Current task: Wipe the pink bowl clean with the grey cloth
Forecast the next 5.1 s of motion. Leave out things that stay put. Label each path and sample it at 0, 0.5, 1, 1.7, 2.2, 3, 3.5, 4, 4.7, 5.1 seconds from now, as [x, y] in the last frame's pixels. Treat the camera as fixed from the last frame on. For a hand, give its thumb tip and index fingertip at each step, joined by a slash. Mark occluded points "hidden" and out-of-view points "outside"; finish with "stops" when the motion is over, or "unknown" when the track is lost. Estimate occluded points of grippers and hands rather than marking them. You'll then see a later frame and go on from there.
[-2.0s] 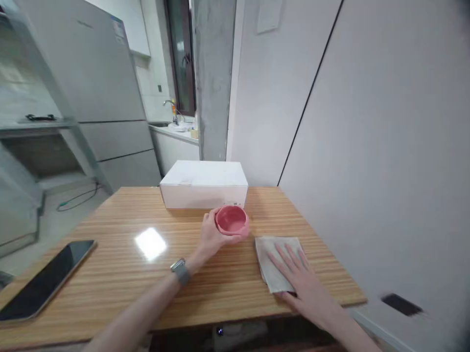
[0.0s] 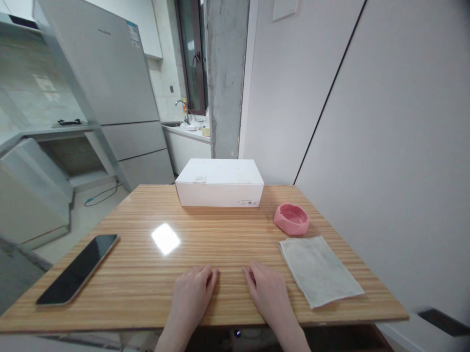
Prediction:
pink bowl: [292, 219] [292, 219] [292, 219] [292, 219] [292, 219] [292, 219] [296, 218] [206, 213] [178, 214] [178, 214]
grey cloth: [318, 269] [318, 269] [318, 269] [318, 269] [318, 269] [318, 269] [318, 269] [318, 269] [311, 269] [299, 274]
left hand: [214, 271]/[212, 283] [213, 271]/[212, 283] [214, 271]/[212, 284] [214, 271]/[212, 285] [214, 272]/[212, 284] [269, 241]/[265, 233] [313, 229]/[289, 204] [217, 222]/[198, 203] [204, 220]/[189, 202] [266, 263]/[238, 232]
right hand: [247, 268]/[249, 279] [251, 272]/[251, 284] [252, 274]/[251, 286] [251, 274]/[251, 286] [250, 273]/[251, 286] [250, 273]/[251, 286] [254, 280]/[250, 284] [250, 273]/[250, 286] [322, 251]/[330, 245] [310, 254]/[310, 251]

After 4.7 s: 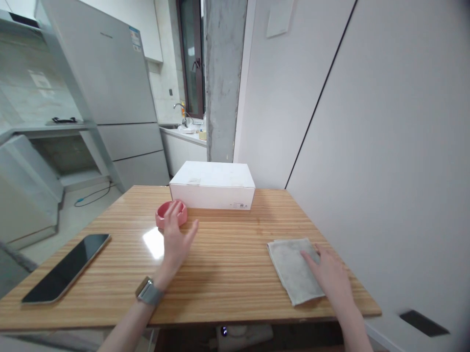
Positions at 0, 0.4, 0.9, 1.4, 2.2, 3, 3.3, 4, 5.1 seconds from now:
pink bowl: [170, 214] [170, 214] [170, 214] [170, 214] [170, 214] [170, 214] [170, 214] [170, 214] [186, 212]
grey cloth: [297, 269] [284, 272] [182, 279] [136, 279] [129, 280] [129, 280] [129, 280] [129, 280] hidden
left hand: [195, 220]/[181, 202] [253, 261]/[228, 232] [178, 256]/[176, 262] [128, 258]/[117, 247] [200, 267]/[198, 277] [200, 267]/[198, 277] [200, 267]/[198, 277] [200, 267]/[197, 277] [194, 212]/[180, 199]
right hand: [307, 251]/[315, 246] [294, 253]/[294, 250] [262, 258]/[260, 257] [263, 265]/[259, 270] [241, 265]/[243, 278] stops

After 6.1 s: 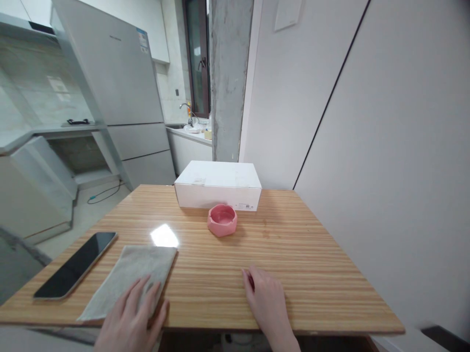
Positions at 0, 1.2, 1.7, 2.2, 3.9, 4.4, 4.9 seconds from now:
pink bowl: [222, 220] [223, 218] [228, 220] [232, 234] [211, 244] [224, 235] [219, 236]
grey cloth: [132, 279] [253, 280] [246, 215] [241, 217] [226, 242] [237, 234] [234, 236]
left hand: [162, 301]/[163, 279] [230, 230]/[216, 200] [235, 235]/[221, 205] [222, 216]/[238, 217] [216, 217]/[224, 219] [221, 223]/[231, 219] [216, 216]/[225, 225]
right hand: [246, 271]/[247, 285] [269, 264]/[258, 265] [248, 212]/[245, 211] [243, 237]/[236, 219] [219, 271]/[213, 249] [232, 253]/[223, 240] [229, 263]/[221, 242]

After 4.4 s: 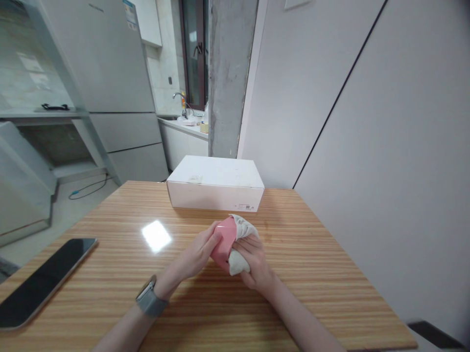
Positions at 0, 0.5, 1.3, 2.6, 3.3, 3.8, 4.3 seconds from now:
pink bowl: [224, 242] [219, 245] [233, 238] [219, 260] [223, 251] [234, 243] hidden
grey cloth: [242, 244] [238, 248] [250, 243] [237, 259] [242, 253] [252, 240] [237, 257]
left hand: [222, 230]/[232, 224] [216, 222]/[226, 232] [225, 235]/[231, 230] [227, 232]/[235, 238] [225, 228]/[232, 234] [230, 239]/[239, 244] unknown
right hand: [235, 267]/[224, 251] [232, 281]/[221, 253] [244, 267]/[230, 247] [233, 288]/[218, 264] [240, 280]/[224, 255] [247, 252]/[235, 252] [234, 286]/[222, 260]

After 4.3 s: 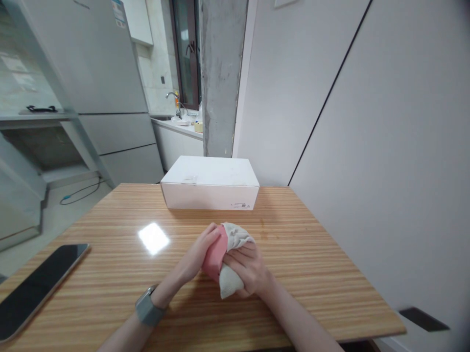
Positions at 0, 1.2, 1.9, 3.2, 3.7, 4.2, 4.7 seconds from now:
pink bowl: hidden [221, 250] [234, 237] [218, 224] [224, 253] [223, 247] [229, 236]
grey cloth: [234, 255] [239, 253] [251, 241] [257, 218] [239, 228] [237, 225] [248, 225]
right hand: [231, 285]/[218, 259] [234, 280]/[219, 260] [246, 255]/[234, 254] [270, 216]/[265, 210] [239, 235]/[229, 229] [239, 222]/[229, 222] [251, 220]/[243, 217]

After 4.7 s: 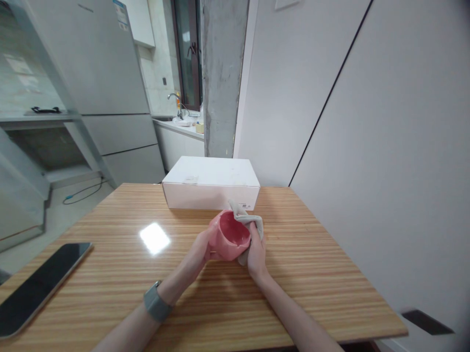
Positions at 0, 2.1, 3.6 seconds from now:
pink bowl: [230, 236] [238, 240] [230, 239]
grey cloth: [249, 225] [250, 215] [243, 216]
left hand: [218, 222]/[229, 220] [216, 225]/[232, 232] [217, 225]/[228, 232]

